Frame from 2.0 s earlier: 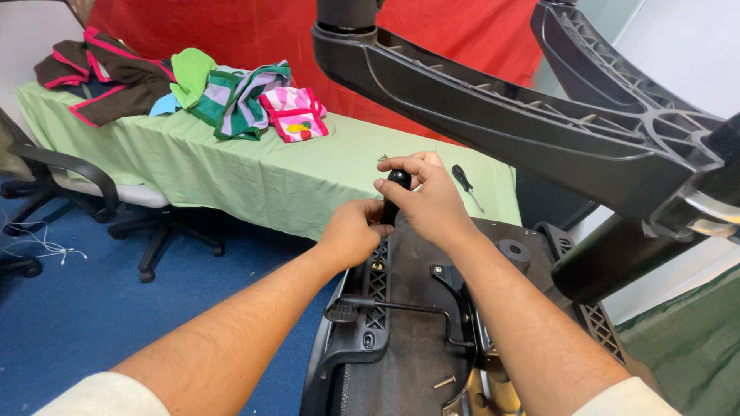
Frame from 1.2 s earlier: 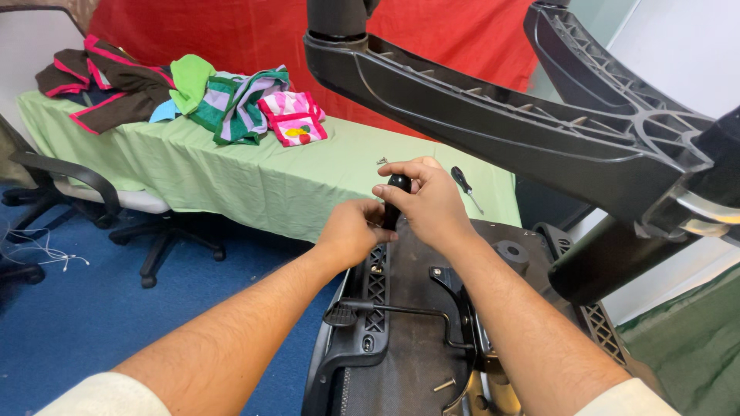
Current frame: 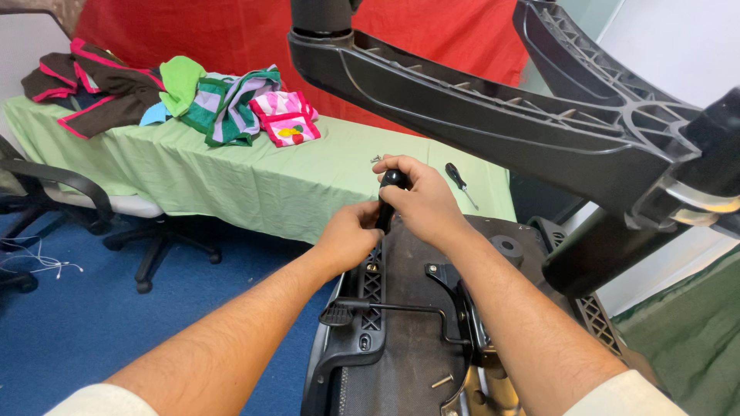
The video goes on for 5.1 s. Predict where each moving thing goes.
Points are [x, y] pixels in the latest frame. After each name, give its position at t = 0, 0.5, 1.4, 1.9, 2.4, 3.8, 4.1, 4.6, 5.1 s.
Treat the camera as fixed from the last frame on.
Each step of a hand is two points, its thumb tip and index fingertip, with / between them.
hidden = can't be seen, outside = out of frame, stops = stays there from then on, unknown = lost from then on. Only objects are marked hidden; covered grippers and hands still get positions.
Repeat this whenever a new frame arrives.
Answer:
left hand: [381, 234]/[390, 211] [393, 242]/[381, 225] [396, 235]/[379, 222] [389, 226]/[385, 214] [387, 230]/[387, 211] [389, 235]/[378, 219] [385, 231]/[383, 216] [390, 241]/[370, 228] [391, 235]/[386, 221]
right hand: [385, 193]/[378, 175] [375, 194]/[389, 151] [380, 195]/[391, 159] [374, 188]/[376, 169] [385, 188]/[380, 166] [383, 196]/[381, 164] [391, 194]/[377, 170] stops

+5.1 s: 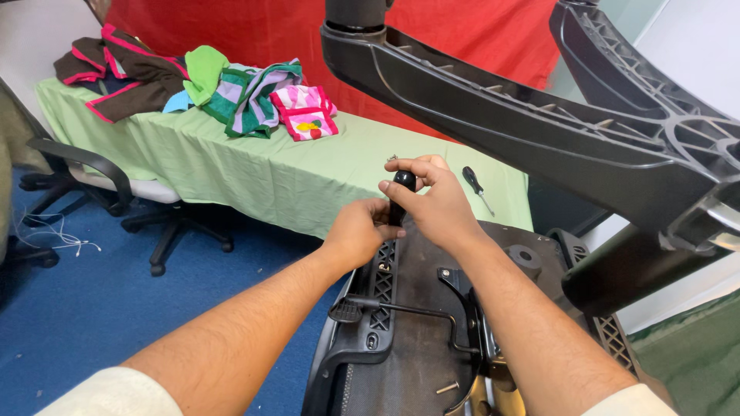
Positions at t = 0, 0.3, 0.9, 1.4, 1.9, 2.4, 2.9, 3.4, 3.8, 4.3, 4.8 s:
right hand: [385, 191]/[387, 171] [392, 195]/[395, 160] [390, 199]/[392, 174] [401, 199]/[395, 176] [395, 199]/[392, 169] [395, 202]/[404, 162] [387, 205]/[390, 181] [398, 196]/[393, 167] [393, 196]/[404, 157] [383, 192]/[387, 172] [402, 195]/[394, 167]

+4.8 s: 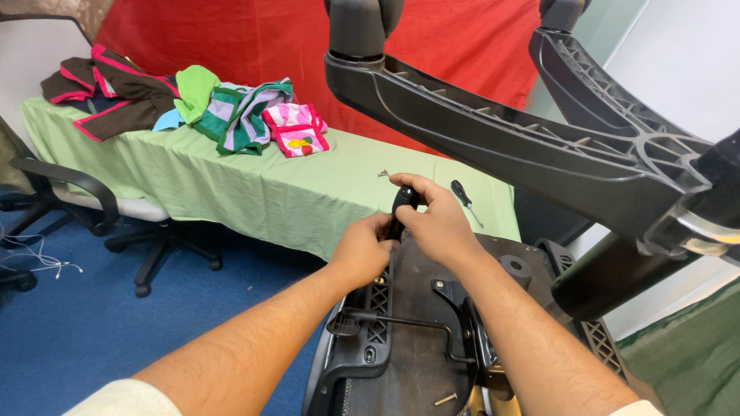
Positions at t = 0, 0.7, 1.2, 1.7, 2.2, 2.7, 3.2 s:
right hand: [400, 210]/[392, 182] [398, 210]/[386, 184] [391, 203]/[386, 179] [386, 212]/[390, 179] [384, 206]/[381, 187] [399, 206]/[386, 186] [390, 211]/[390, 173]

